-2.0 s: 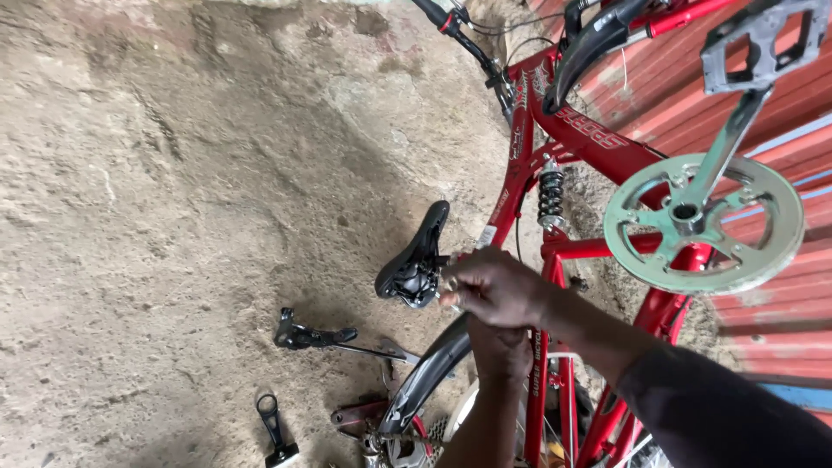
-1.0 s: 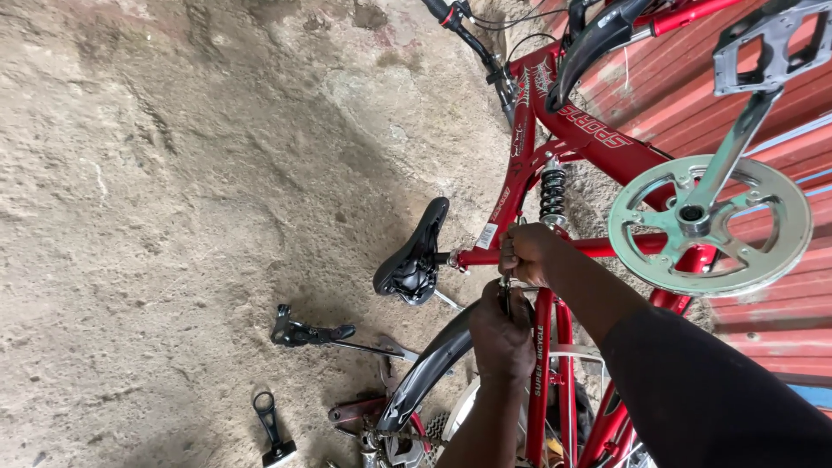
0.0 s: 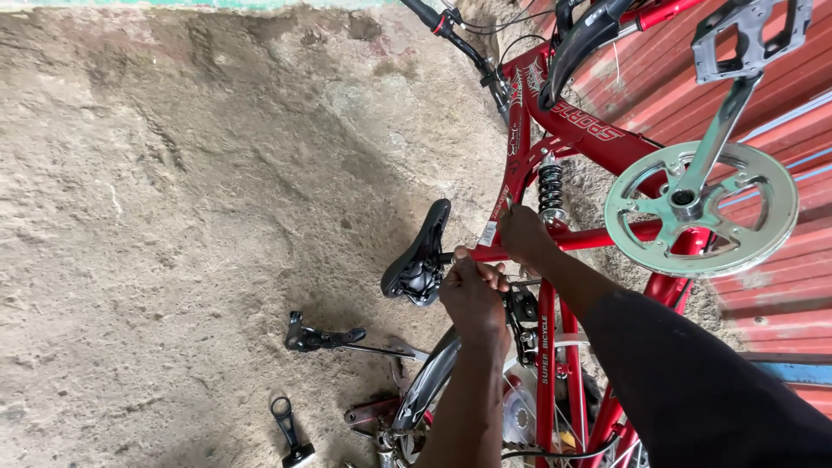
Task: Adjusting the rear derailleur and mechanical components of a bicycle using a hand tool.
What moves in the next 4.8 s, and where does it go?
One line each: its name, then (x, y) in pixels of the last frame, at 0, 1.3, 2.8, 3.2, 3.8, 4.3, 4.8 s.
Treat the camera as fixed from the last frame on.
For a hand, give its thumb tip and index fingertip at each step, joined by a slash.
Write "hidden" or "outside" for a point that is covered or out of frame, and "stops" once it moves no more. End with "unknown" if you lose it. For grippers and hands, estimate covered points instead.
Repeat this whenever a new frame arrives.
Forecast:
small silver wrench: (508, 205) (507, 264) (508, 273) (514, 276) (519, 268) (518, 264) (517, 261)
left hand: (455, 253)/(490, 278) (456, 251)/(488, 277) (520, 296)/(516, 314) (517, 297)/(518, 321) (519, 291)/(520, 321) (529, 304)/(518, 317) (525, 297)/(523, 318)
right hand: (514, 228)/(521, 229) (513, 300)/(525, 268) (513, 212)/(499, 224) (506, 217)/(501, 233) (520, 180)/(513, 215) (437, 285)/(455, 300) (511, 180)/(514, 211)

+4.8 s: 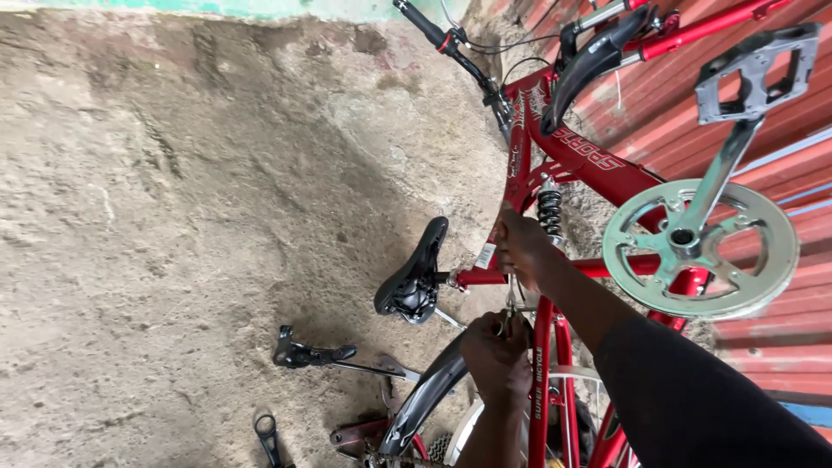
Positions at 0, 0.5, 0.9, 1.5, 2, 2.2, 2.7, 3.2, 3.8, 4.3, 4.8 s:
right hand: (506, 204)/(509, 236) (499, 212)/(503, 241) (518, 206)/(516, 234) (515, 214)/(513, 237) (507, 229)/(505, 242) (514, 231)/(505, 241) (506, 227)/(509, 238) (480, 219)/(486, 251) (471, 237)/(491, 273) (495, 208)/(502, 240) (420, 302)/(456, 326)

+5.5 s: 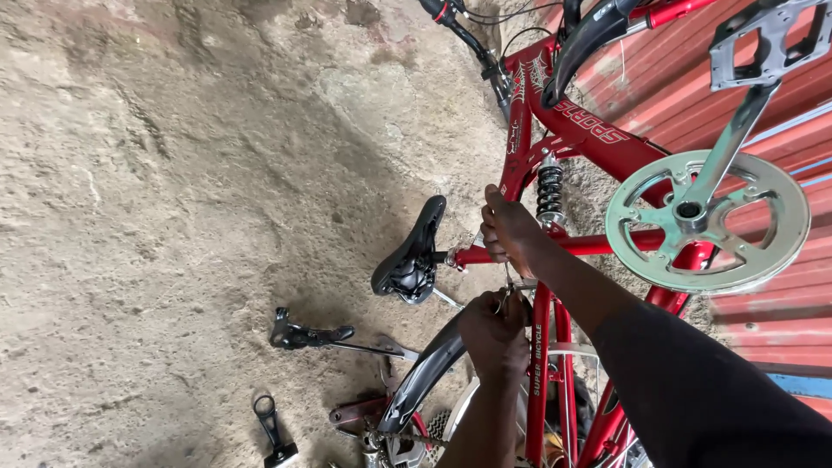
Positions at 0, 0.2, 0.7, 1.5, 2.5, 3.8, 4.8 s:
left hand: (516, 299)/(512, 323) (516, 299)/(512, 322) (514, 304)/(514, 310) (516, 298)/(511, 319) (520, 299)/(518, 316) (520, 303)/(520, 304) (527, 305)/(524, 324)
right hand: (489, 186)/(503, 223) (482, 188)/(499, 227) (422, 282)/(458, 308) (478, 188)/(489, 230) (486, 189)/(501, 229) (443, 234)/(455, 264) (431, 331)/(461, 344)

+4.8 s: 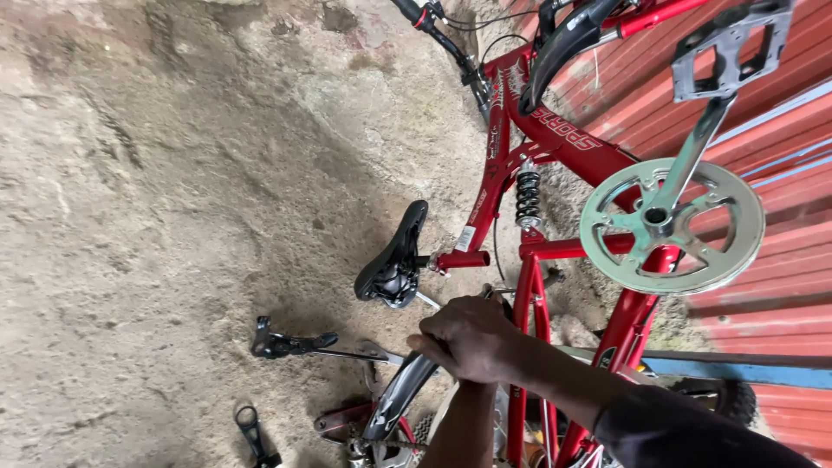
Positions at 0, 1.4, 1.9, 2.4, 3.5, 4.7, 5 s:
silver bicycle wheel without tire: (507, 423) (507, 423) (495, 435) outside outside outside outside
left hand: (514, 306)/(511, 325) (497, 342)/(478, 355) outside outside unknown
right hand: (417, 336)/(448, 347) outside outside outside outside outside outside

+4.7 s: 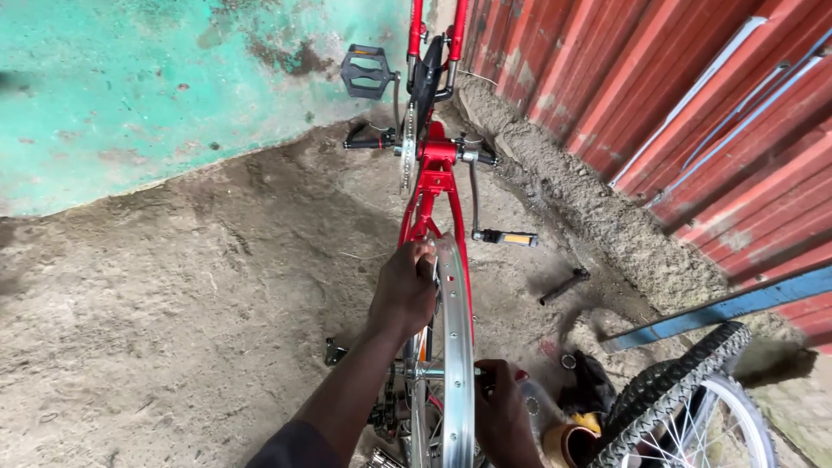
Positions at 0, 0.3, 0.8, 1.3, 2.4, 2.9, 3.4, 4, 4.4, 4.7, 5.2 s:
silver bicycle wheel without tire: (445, 358) (439, 348) (439, 348) (439, 348) (439, 348) (439, 348) (439, 348) (439, 348) (442, 354) (464, 357) (454, 343)
left hand: (426, 266)/(434, 258) (395, 269)/(393, 262) (390, 291)/(386, 293) (394, 288)/(394, 295) (396, 291)/(392, 298) (411, 238)/(419, 253) (420, 249)/(431, 265) (426, 315)/(438, 337) (392, 275)/(405, 286) (368, 269)/(377, 280) (386, 284)/(386, 292)
right hand: (469, 384)/(478, 373) (491, 348)/(483, 349) (468, 232)/(440, 254) (468, 249)/(450, 269) (463, 282)/(455, 300) (484, 330)/(477, 337) (519, 320)/(507, 325) (495, 386)/(476, 387) (511, 395)/(468, 417) (594, 364)/(530, 410) (495, 383)/(487, 405)

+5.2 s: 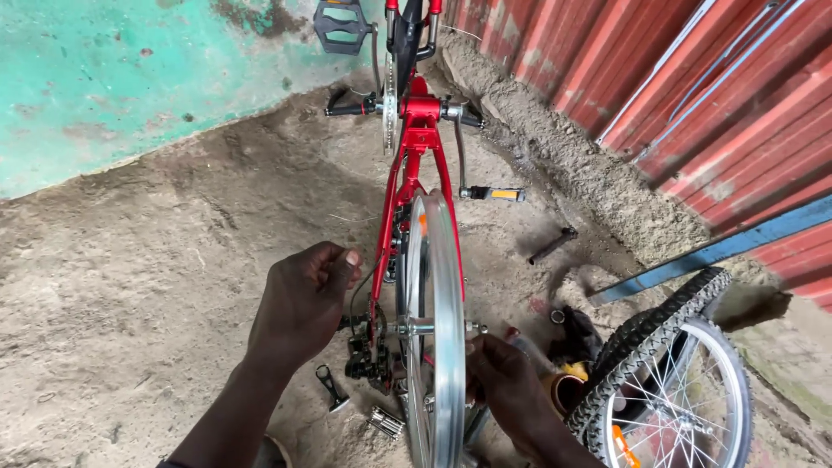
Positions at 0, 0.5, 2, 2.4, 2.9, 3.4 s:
left hand: (356, 262)/(358, 270) (368, 268)/(368, 280) (376, 233)/(398, 257) (365, 313)/(347, 337) (316, 351)/(305, 366) (602, 345)/(599, 326)
right hand: (470, 353)/(463, 374) (457, 353)/(451, 383) (526, 278)/(504, 280) (592, 288)/(569, 292) (692, 290)/(680, 281) (551, 314)/(543, 302)

